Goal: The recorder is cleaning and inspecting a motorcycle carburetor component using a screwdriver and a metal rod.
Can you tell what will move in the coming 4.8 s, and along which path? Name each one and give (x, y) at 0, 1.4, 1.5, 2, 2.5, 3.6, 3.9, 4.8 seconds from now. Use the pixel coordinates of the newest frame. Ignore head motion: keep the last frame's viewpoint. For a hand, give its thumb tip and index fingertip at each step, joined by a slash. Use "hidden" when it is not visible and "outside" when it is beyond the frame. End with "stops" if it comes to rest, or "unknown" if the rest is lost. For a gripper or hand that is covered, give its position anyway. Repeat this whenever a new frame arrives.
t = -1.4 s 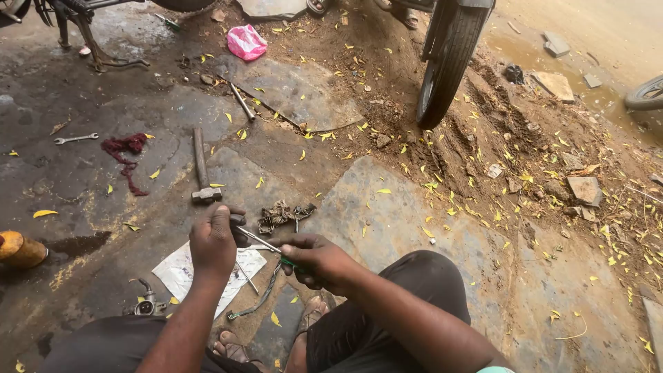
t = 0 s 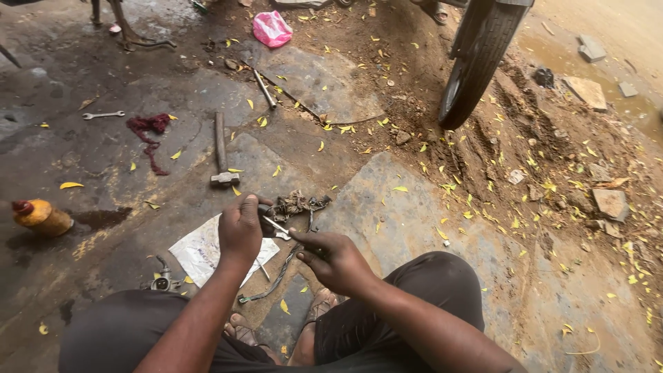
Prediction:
dark metal carburetor part: (264, 220) (258, 203) (259, 204) stops
left hand: (252, 194)/(271, 204) (243, 179)/(269, 182) (245, 179)/(272, 183) (246, 181)/(270, 184) (251, 185)/(273, 189) (249, 188)/(268, 192) stops
right hand: (298, 256)/(292, 234) (308, 243)/(296, 227) (307, 242)/(296, 226) (313, 236)/(294, 230) (313, 244)/(296, 231) (303, 243)/(295, 238) (308, 247)/(296, 231) (312, 240)/(306, 230)

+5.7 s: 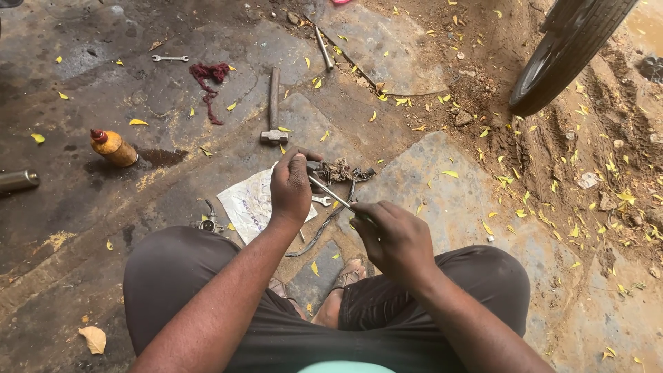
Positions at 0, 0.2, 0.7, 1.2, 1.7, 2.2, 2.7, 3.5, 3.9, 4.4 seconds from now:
right hand: (355, 219)/(355, 206) (352, 221)/(356, 203) (359, 219)/(359, 203) (352, 224)/(355, 209) (352, 225)/(358, 202) (355, 226)/(363, 204) (354, 224)/(365, 215) (356, 220)/(359, 214) (349, 226)/(353, 217) (352, 225)/(363, 218)

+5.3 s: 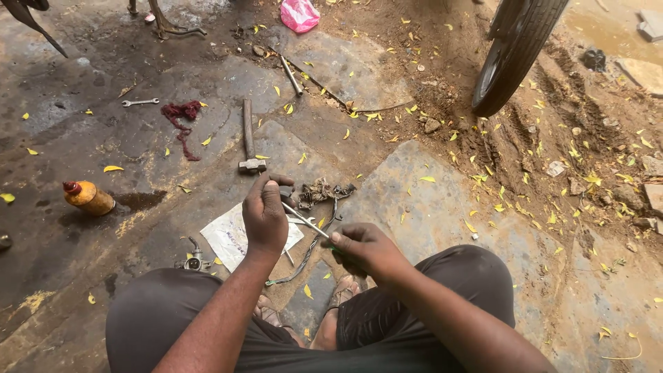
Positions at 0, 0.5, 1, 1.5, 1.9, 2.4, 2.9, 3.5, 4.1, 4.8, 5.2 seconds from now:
green-handled screwdriver: (326, 236) (324, 232) (322, 229) (318, 230) (330, 225) (328, 220) (328, 223) (320, 228) (331, 234) (335, 227) (348, 227)
dark metal carburetor part: (284, 197) (284, 197) (279, 199) (269, 197) (279, 193) (283, 193) (287, 198) (284, 203) (284, 204) (292, 195) (315, 203)
left hand: (270, 180)/(290, 185) (269, 181)/(288, 185) (262, 181)/(283, 185) (257, 179)/(274, 184) (260, 172)/(283, 174) (262, 169)/(286, 173) (270, 175)/(290, 181) (272, 178)/(291, 188) (271, 178)/(291, 186) (286, 176)/(292, 172) (347, 216)/(313, 170)
right hand: (332, 240)/(331, 245) (329, 241)/(326, 241) (321, 247)/(324, 239) (319, 250)/(322, 228) (330, 239)/(327, 227) (328, 232)/(328, 216) (330, 233)/(329, 213) (327, 235)/(324, 223) (338, 229)/(323, 225) (331, 237)/(329, 235) (350, 239)/(342, 226)

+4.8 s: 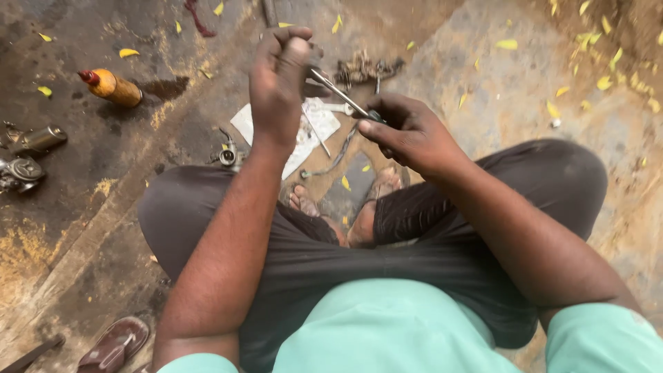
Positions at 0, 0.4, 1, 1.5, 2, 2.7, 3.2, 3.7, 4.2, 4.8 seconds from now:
green-handled screwdriver: (367, 115) (385, 113) (384, 107) (374, 112) (368, 117) (350, 114) (348, 113) (341, 112) (357, 115) (350, 118)
dark metal carburetor part: (310, 75) (332, 83) (281, 70) (296, 75) (306, 83) (315, 77) (311, 74) (307, 80) stops
left hand: (297, 47)/(308, 41) (376, 100)/(325, 32) (227, 29)/(280, 36) (257, 27)/(298, 46) (286, 39)/(324, 51) (299, 50)/(329, 71) (294, 44)/(326, 65) (292, 52)/(321, 71) (289, 48)/(321, 69) (287, 50)/(317, 66)
right hand: (361, 128)/(361, 125) (387, 129)/(379, 112) (382, 124)/(380, 110) (373, 129)/(372, 101) (367, 133)/(366, 107) (363, 129)/(355, 103) (354, 132)/(345, 104) (353, 136)/(339, 110) (356, 133)/(356, 120) (358, 118)/(351, 118)

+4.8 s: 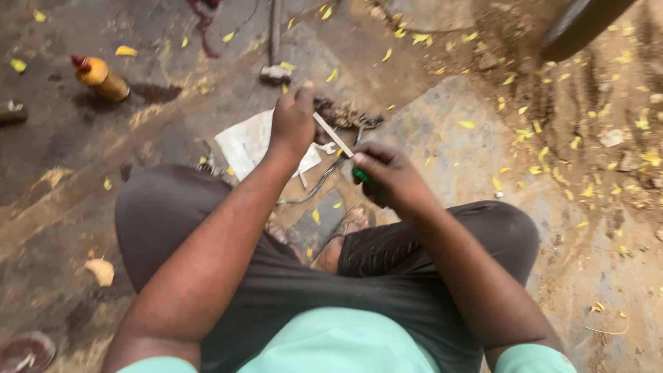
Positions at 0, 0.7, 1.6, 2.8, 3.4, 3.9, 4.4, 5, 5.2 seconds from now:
green-handled screwdriver: (352, 156) (359, 155) (305, 111) (297, 105) (296, 102) (295, 100) (308, 95) (190, 144) (86, 238)
dark metal carburetor part: (318, 116) (318, 135) (306, 141) (299, 126) (299, 125) (299, 123) (310, 121) (203, 174) (114, 259)
folded purple banknote: hidden hidden hidden hidden hidden outside (521, 166) (510, 250) (505, 289)
left hand: (309, 86)/(330, 106) (314, 94)/(331, 102) (295, 102)/(314, 105) (290, 96)/(305, 103) (289, 92)/(304, 102) (290, 91)/(305, 98) (300, 86)/(318, 91) (148, 129)/(189, 133) outside/(67, 205)
right hand: (360, 157)/(352, 157) (364, 163)/(358, 152) outside outside unknown

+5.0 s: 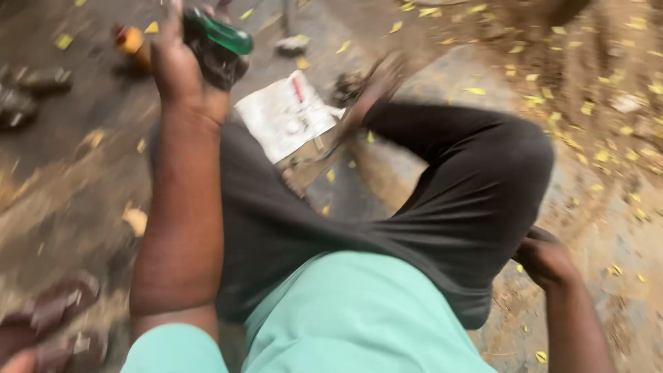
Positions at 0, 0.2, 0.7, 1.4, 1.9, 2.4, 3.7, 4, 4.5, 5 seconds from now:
green-handled screwdriver: (207, 27) (116, 78) (89, 116) (137, 55) (194, 72) (213, 76) (227, 72) (229, 80) stops
dark metal carburetor part: (218, 60) (138, 106) (120, 144) (144, 88) (201, 108) (217, 111) (222, 105) (227, 114) (228, 116) (230, 119)
folded purple banknote: (509, 195) (502, 230) (437, 191) (438, 222) (421, 230) hidden hidden hidden hidden hidden
left hand: (172, 4)/(206, 15) (44, 45)/(102, 42) (49, 102)/(86, 118) (117, 40)/(140, 53) (177, 51)/(199, 64) (195, 54)/(215, 64) (214, 56)/(228, 68) (217, 61)/(232, 72) (218, 62)/(234, 81) (218, 63)/(232, 73)
right hand: (515, 237)/(506, 226) (506, 231)/(500, 221) (441, 195)/(439, 186) (424, 230)/(427, 221) (409, 225)/(414, 214) (400, 206)/(391, 195) (415, 251)/(408, 241) (413, 251)/(408, 241) (415, 242)/(414, 231) (413, 239)/(414, 226)

